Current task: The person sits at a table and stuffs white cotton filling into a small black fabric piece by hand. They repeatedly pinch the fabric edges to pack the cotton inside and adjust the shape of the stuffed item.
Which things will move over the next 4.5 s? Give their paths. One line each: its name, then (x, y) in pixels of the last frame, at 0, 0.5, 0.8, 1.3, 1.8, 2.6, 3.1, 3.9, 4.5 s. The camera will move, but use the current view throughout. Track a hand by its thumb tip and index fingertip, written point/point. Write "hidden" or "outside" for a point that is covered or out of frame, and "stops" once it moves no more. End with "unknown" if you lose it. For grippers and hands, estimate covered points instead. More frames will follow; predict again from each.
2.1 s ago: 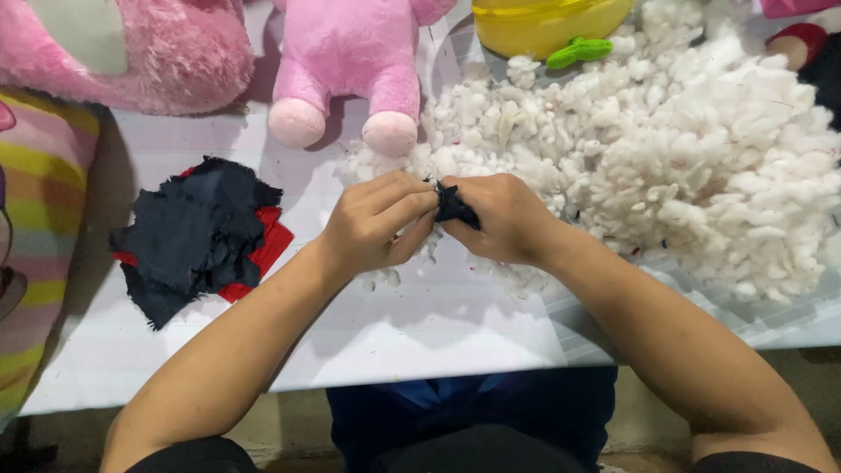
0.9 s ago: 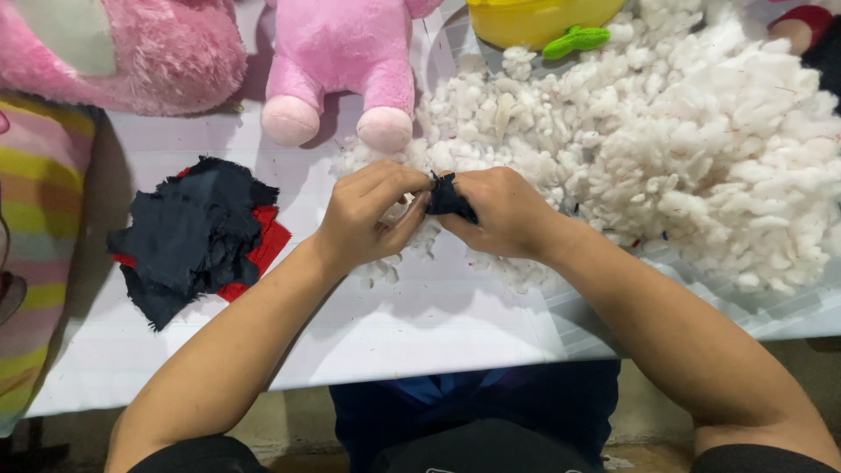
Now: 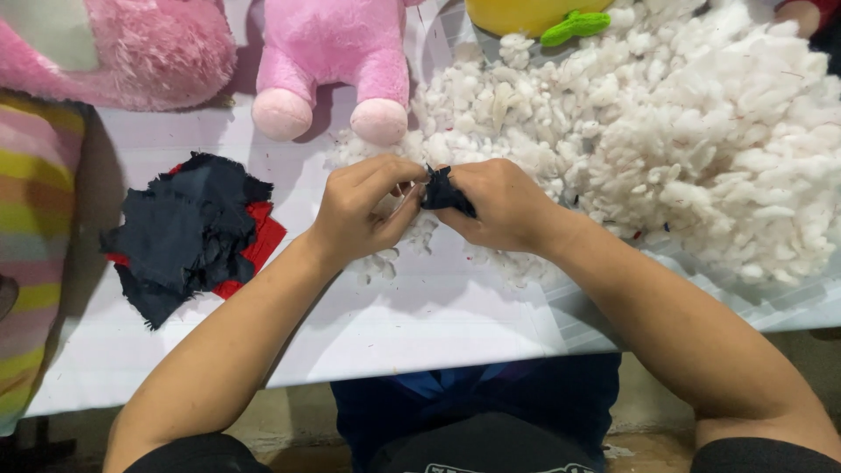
small black fabric piece: (444, 192) (444, 192) (445, 192) (445, 192) (444, 190) (445, 191) (443, 191) (446, 188) (493, 150)
right hand: (432, 199)/(452, 207) (432, 198)/(450, 207) (432, 198)/(456, 209) (435, 196)/(460, 208) (434, 196)/(458, 210) (433, 198)/(456, 210) (432, 196)/(454, 207) (437, 187)/(446, 198) (456, 143)/(460, 155)

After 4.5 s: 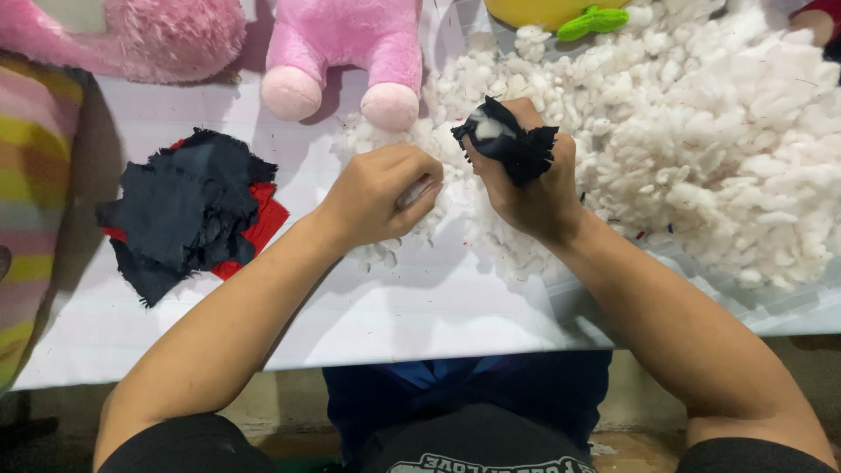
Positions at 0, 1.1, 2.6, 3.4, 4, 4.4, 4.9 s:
small black fabric piece: (507, 141) (509, 135) (498, 160) (494, 160) stops
right hand: (470, 131)/(473, 143) (477, 120)/(488, 119) (459, 158)/(478, 154) (467, 150)/(472, 155) stops

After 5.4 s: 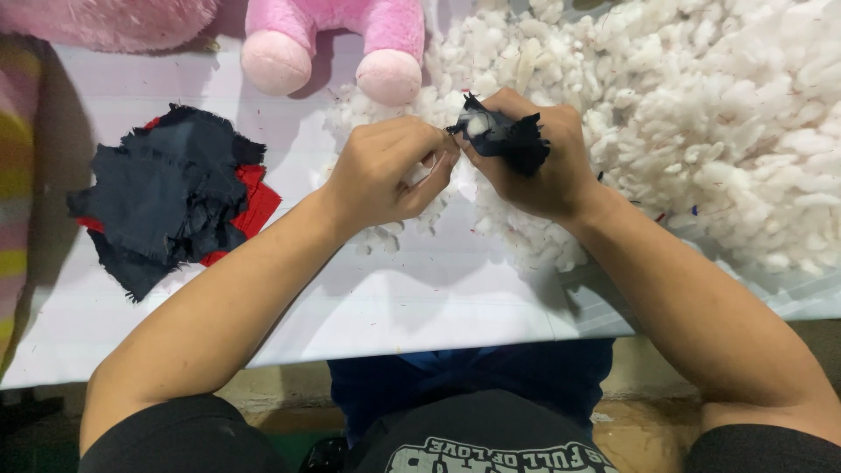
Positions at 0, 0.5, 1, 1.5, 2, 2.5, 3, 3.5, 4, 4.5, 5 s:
small black fabric piece: (501, 134) (501, 134) (500, 133) (495, 131) (491, 130) (500, 107) (529, 109) (525, 121) (519, 118) (595, 127) (542, 115)
left hand: (457, 151)/(453, 157) (447, 149)/(446, 160) (446, 145)/(442, 159) (446, 139)/(444, 143) (442, 132)/(443, 123) (460, 176)/(459, 154) (448, 192)/(424, 158) (438, 149)/(408, 103) (454, 147)/(431, 160) (476, 158)/(460, 112) (460, 167)/(437, 168)
right hand: (473, 125)/(475, 129) (466, 131)/(481, 129) (465, 131)/(478, 124) (473, 130)/(475, 116) (468, 128)/(473, 128) (501, 109)/(488, 90) (475, 101)/(500, 115) (465, 113)/(500, 115) (461, 124)/(498, 108) (544, 86)/(553, 92) (488, 102)/(518, 116)

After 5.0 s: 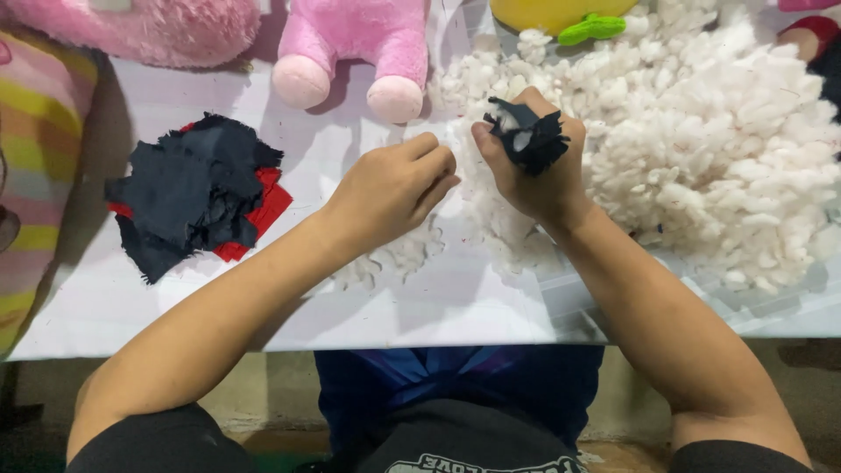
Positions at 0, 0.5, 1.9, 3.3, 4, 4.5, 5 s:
small black fabric piece: (527, 135) (500, 153) (568, 119) (542, 98) (510, 128) (492, 141) (479, 150)
left hand: (456, 176)/(435, 177) (455, 120)/(457, 126) (397, 157)/(449, 141) (463, 145)/(445, 143) (456, 102)/(454, 104) (447, 128)/(441, 130) (444, 140)/(439, 143)
right hand: (481, 122)/(507, 136) (448, 162)/(456, 141) (527, 97)/(535, 104) (506, 81)/(524, 60) (472, 125)/(482, 105) (463, 131)/(465, 126) (444, 152)/(452, 131)

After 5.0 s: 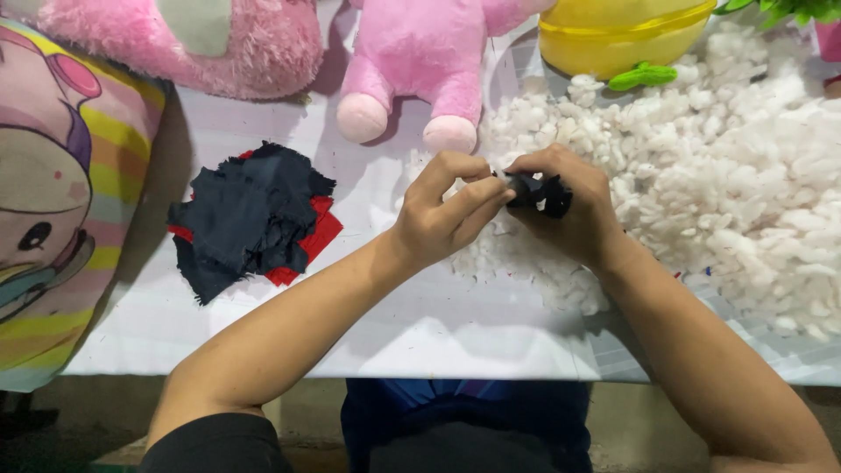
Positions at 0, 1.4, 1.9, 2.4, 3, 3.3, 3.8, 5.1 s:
small black fabric piece: (536, 192) (533, 185) (532, 179) (533, 182) (532, 186) (528, 196) (525, 209) (496, 195)
left hand: (506, 183)/(501, 186) (515, 191)/(515, 191) (515, 194)/(512, 191) (518, 196)/(515, 195) (514, 196)/(505, 190) (511, 191)/(507, 187) (512, 206)/(516, 176) (513, 192)/(525, 161)
right hand: (497, 190)/(506, 170) (504, 191)/(515, 174) (514, 194)/(519, 144) (509, 184)/(516, 175) (512, 189)/(512, 156) (503, 203)/(510, 191) (498, 216)/(542, 202) (526, 189)/(509, 191)

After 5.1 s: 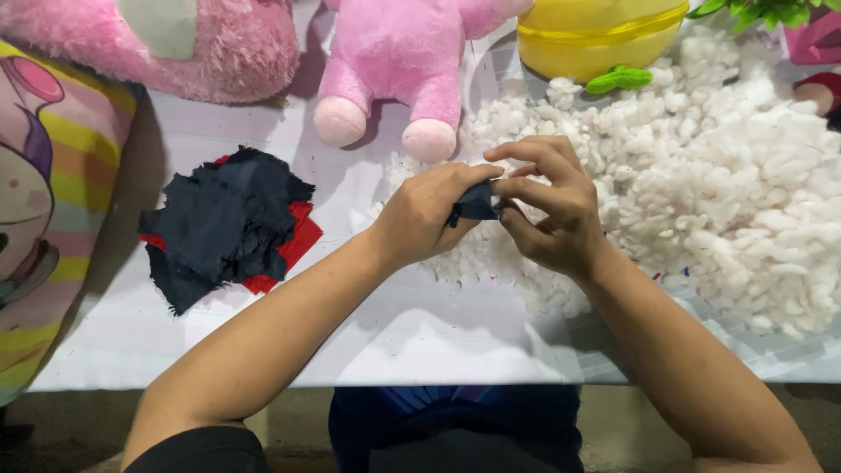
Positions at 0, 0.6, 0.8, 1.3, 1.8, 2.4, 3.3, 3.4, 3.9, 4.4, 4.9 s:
small black fabric piece: (476, 201) (462, 202) (457, 202) (467, 205) stops
left hand: (493, 198)/(504, 167) (491, 209)/(491, 176) (490, 213)/(486, 173) (497, 217)/(493, 174) (495, 216)/(492, 177) (485, 198)/(486, 172) (488, 197)/(487, 178) (488, 196)/(487, 178) (488, 196)/(487, 178) (490, 198)/(489, 180) (494, 198)/(491, 182)
right hand: (506, 195)/(489, 197) (479, 204)/(478, 195) (471, 212)/(468, 206) (472, 209)/(492, 212) (470, 208)/(495, 217) (491, 197)/(486, 185) (510, 195)/(479, 178) (513, 192)/(481, 178) (504, 192)/(482, 183) (497, 197)/(482, 192) (486, 197)/(486, 200)

